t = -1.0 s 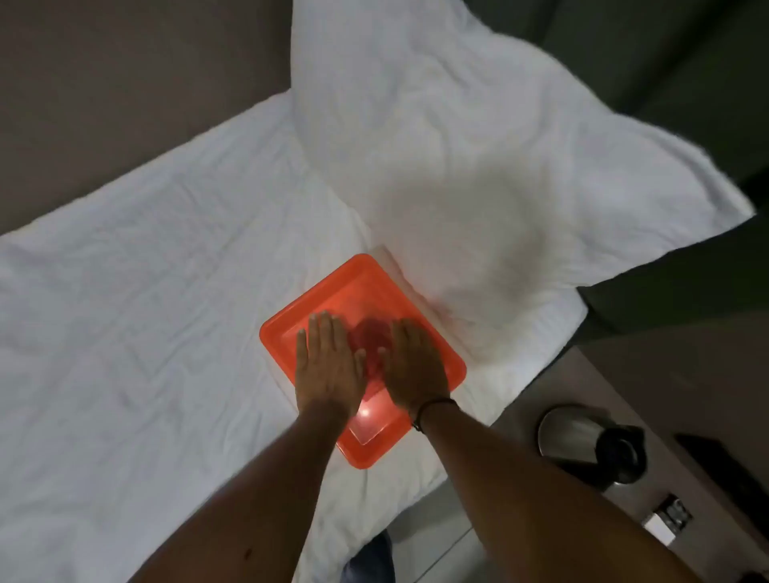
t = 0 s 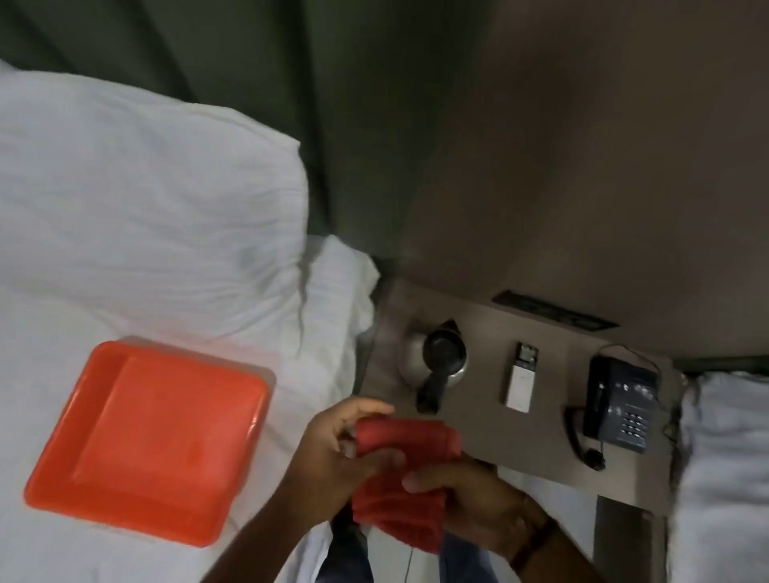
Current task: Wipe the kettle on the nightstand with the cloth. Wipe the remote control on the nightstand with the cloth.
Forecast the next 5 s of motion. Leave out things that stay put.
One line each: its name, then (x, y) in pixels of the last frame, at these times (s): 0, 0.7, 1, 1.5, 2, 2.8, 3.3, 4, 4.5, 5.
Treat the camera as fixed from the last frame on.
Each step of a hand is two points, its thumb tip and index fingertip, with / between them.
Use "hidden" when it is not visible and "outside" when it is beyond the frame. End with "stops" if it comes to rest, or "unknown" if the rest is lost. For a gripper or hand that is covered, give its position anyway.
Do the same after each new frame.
red cloth: (406, 478) (488, 350) (467, 374) (469, 361) (469, 349) (458, 408) (580, 394) (526, 362) (522, 356) (645, 434)
left hand: (405, 461)/(393, 414) (451, 390)/(426, 379) (445, 395)/(423, 386) (449, 393)/(423, 382) (453, 390)/(432, 380) (451, 389)/(436, 388) (555, 415)/(509, 392) (525, 397)/(500, 394) (527, 404)/(500, 397) (570, 416)/(526, 387)
right hand: (401, 494)/(374, 442) (479, 355)/(486, 335) (467, 373)/(474, 353) (462, 361)/(464, 343) (466, 346)/(461, 332) (466, 395)/(448, 397) (569, 386)/(575, 371) (523, 375)/(521, 350) (521, 375)/(519, 350) (640, 429)/(640, 415)

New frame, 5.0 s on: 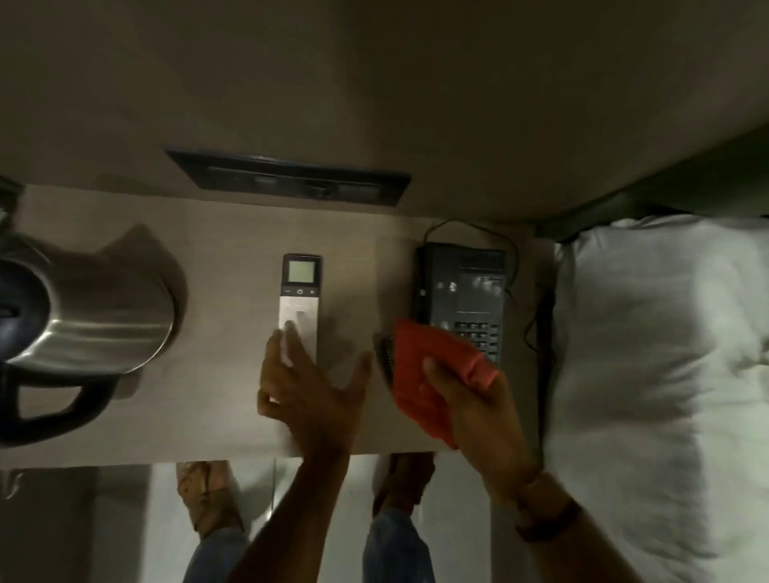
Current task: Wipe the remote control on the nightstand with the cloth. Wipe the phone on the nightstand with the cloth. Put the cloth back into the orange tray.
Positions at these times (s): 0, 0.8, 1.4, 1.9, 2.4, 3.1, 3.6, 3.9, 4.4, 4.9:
red cloth: (437, 375) (448, 364) (492, 271) (515, 277) (483, 261) (454, 292) (551, 273) (487, 332) (264, 478) hidden
left hand: (367, 354)/(291, 325) (444, 355)/(403, 332) (469, 357)/(403, 326) (469, 354)/(404, 325) (467, 355)/(404, 325) (451, 351)/(407, 330) (468, 356)/(406, 325) (466, 356)/(403, 324) (464, 399)/(420, 371) unknown
right hand: (419, 372)/(425, 341) (432, 404)/(426, 348) (489, 292)/(492, 240) (505, 306)/(505, 259) (481, 285)/(475, 235) (442, 330)/(435, 278) (547, 291)/(541, 245) (470, 374)/(471, 321) unknown

